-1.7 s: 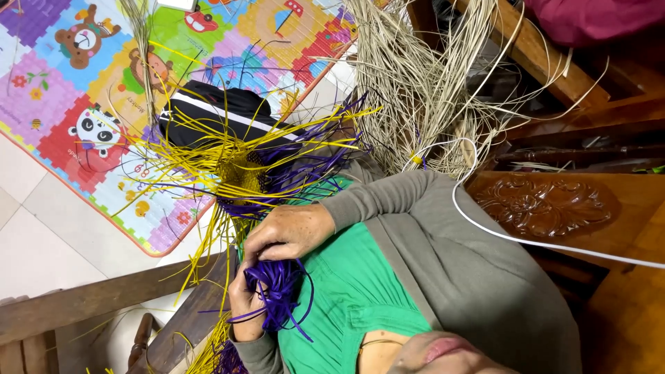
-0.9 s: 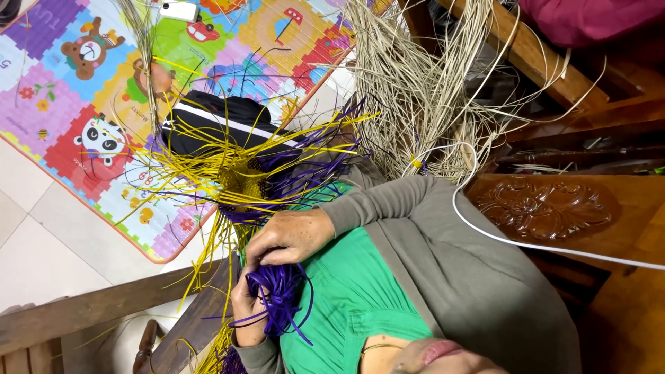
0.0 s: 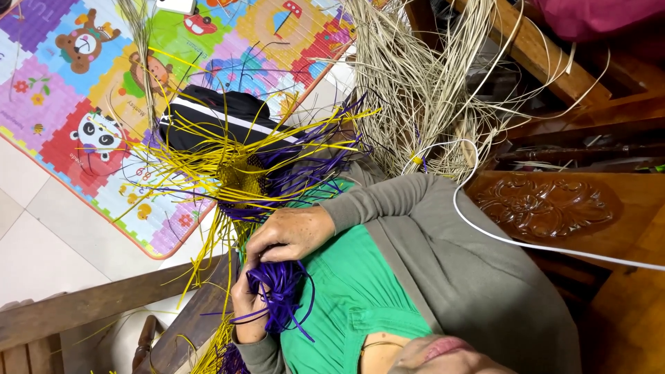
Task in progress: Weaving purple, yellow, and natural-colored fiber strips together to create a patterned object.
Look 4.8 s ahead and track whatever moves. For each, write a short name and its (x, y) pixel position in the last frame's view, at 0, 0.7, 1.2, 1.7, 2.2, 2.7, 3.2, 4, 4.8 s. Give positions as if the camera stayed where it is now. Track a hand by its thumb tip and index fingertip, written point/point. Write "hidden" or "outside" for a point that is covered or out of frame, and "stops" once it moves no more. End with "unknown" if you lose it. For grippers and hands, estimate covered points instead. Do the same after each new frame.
bundle of purple fiber strips: (279, 289) (278, 286) (269, 273) (235, 280) (217, 294) (190, 333) (188, 331) (168, 343) outside
left hand: (269, 272)/(263, 247) (269, 272)/(262, 248) (255, 265)/(249, 241) (238, 249)/(232, 227) (234, 264)/(201, 233) (213, 260)/(182, 247) (210, 262)/(178, 249) (196, 277)/(176, 261) (172, 325)/(150, 313)
right hand: (260, 262)/(251, 270) (259, 261)/(250, 269) (253, 240)/(240, 244) (239, 228)/(229, 219) (232, 240)/(228, 234) (228, 246)/(225, 247) (242, 258)/(239, 257) (226, 257)/(218, 253) (244, 156)/(244, 149)

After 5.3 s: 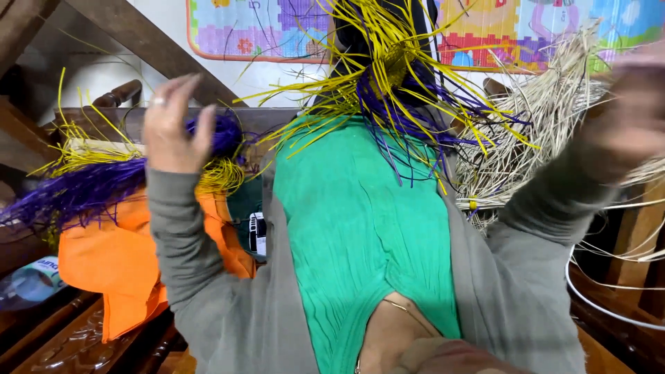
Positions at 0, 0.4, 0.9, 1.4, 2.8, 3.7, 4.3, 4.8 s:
single purple fiber strip: (384, 101) (389, 103) (379, 85) (356, 52) (396, 122) (347, 114) (250, 117) (418, 140)
left hand: (215, 113)/(201, 88) (385, 108)/(387, 105) (360, 77)/(358, 75) (265, 31)/(267, 33) (391, 132)/(395, 132) (296, 77)/(295, 75) (49, 70)/(58, 64) (131, 100)/(131, 91)
right hand: (532, 68)/(543, 69) (395, 108)/(393, 112) (398, 96)/(399, 102) (446, 70)/(444, 77) (397, 131)/(394, 127) (404, 157)/(402, 150) (411, 168)/(416, 163) (424, 149)/(427, 145)

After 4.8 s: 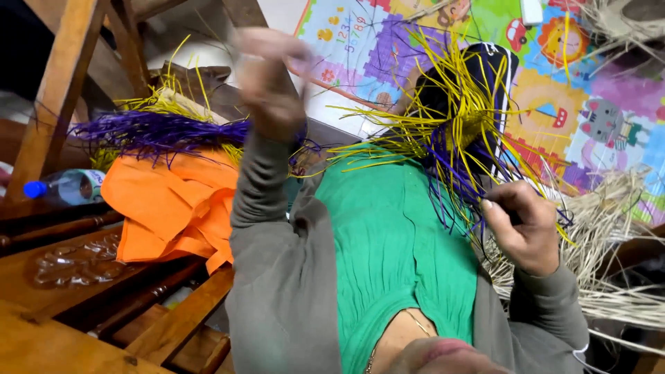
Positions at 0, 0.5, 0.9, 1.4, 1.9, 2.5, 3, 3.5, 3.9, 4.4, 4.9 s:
single purple fiber strip: (483, 192) (467, 177) (456, 164) (416, 117) (500, 168) (466, 161) (451, 146) (383, 121) (535, 172) (490, 159) (500, 179)
left hand: (307, 67)/(309, 62) (459, 181)/(462, 171) (452, 146)/(443, 142) (335, 55)/(334, 56) (356, 72)/(352, 81) (454, 169)/(463, 165) (412, 87)/(412, 81) (262, 19)/(262, 19) (358, 82)/(361, 83) (480, 170)/(486, 166) (499, 177)/(493, 177)
right hand: (486, 201)/(491, 199) (466, 182)/(468, 180) (462, 177)/(463, 177) (495, 182)/(500, 184) (502, 169)/(504, 170) (469, 174)/(472, 171) (481, 192)/(486, 190) (491, 211)/(495, 211) (538, 175)/(548, 177) (476, 179)/(485, 179) (491, 187)/(491, 188)

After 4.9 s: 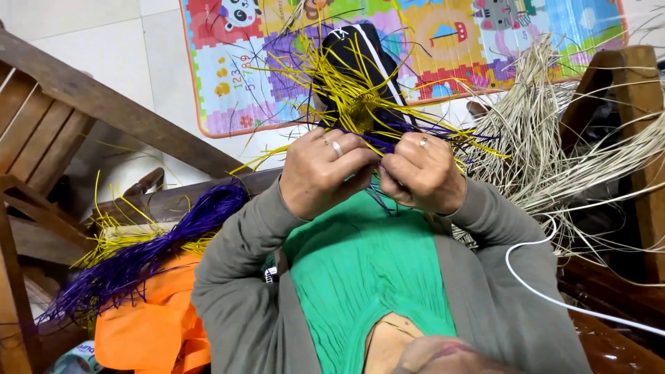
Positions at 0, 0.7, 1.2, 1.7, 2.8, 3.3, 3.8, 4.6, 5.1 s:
single purple fiber strip: (380, 157) (369, 141) (345, 117) (306, 120) (328, 161) (318, 172) (268, 152) (294, 142) (313, 136)
left hand: (375, 157)/(370, 161) (302, 109)/(302, 112) (215, 92)/(219, 95) (115, 126)/(120, 127) (310, 175)/(319, 171) (271, 164)/(269, 158) (156, 126)/(154, 130) (106, 148)/(109, 148) (89, 137)/(93, 140)
right hand: (379, 167)/(384, 164) (424, 164)/(433, 168) (480, 144)/(472, 148) (514, 128)/(507, 136) (345, 160)/(345, 174) (355, 183)/(357, 195) (385, 187)/(386, 195) (461, 151)/(455, 168) (576, 155)/(556, 163)

